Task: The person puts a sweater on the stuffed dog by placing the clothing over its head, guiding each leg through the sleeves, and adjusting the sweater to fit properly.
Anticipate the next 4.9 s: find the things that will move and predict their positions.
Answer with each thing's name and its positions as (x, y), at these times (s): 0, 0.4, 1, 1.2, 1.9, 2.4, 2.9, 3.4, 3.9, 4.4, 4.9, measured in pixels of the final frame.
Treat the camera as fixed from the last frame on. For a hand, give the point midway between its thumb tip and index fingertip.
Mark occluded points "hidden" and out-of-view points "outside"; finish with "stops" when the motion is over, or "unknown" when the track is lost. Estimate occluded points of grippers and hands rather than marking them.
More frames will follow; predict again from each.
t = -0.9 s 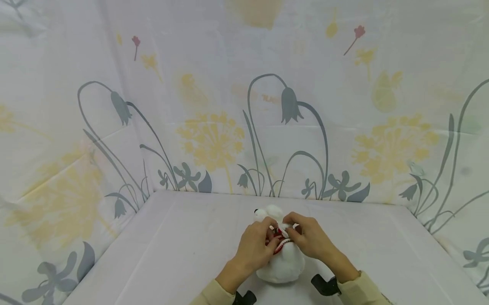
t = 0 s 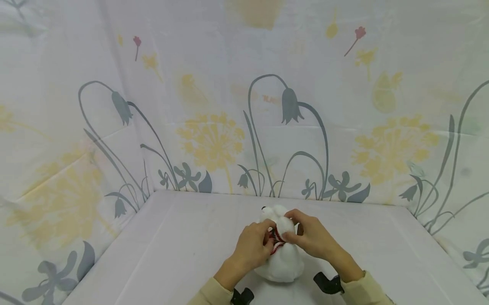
white stuffed dog: (280, 247) (283, 245) (281, 247) (281, 246) (281, 245) (281, 230) (275, 228) (277, 224) (270, 229) (271, 230) (271, 225)
red and white striped sweater: (277, 240) (281, 241) (273, 239) (273, 240) (281, 238) (286, 222) (273, 225) (276, 223) (270, 227) stops
left hand: (276, 234) (276, 234) (278, 225) (278, 225) (277, 226) (269, 225) (264, 228) (260, 229) (261, 232) (267, 236) (263, 244)
right hand: (285, 227) (290, 220) (282, 229) (284, 228) (285, 232) (285, 219) (283, 221) (284, 219) (281, 231) (281, 234) (286, 242)

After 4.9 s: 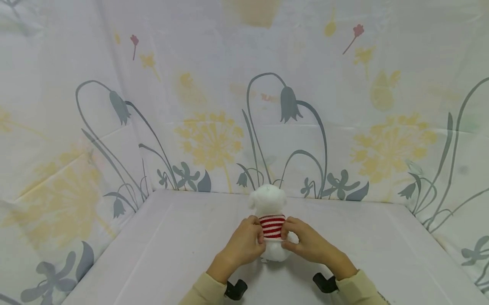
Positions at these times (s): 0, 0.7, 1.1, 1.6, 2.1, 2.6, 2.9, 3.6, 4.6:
red and white striped sweater: (272, 227) (273, 230) (273, 230) (273, 228) (273, 229) (270, 227) (272, 227) (276, 227) (284, 229)
left hand: (262, 243) (264, 244) (265, 248) (272, 244) (271, 243) (264, 232) (267, 234) (256, 214) (263, 219)
right hand: (285, 241) (289, 243) (291, 248) (283, 242) (284, 245) (278, 229) (278, 228) (279, 224) (288, 222)

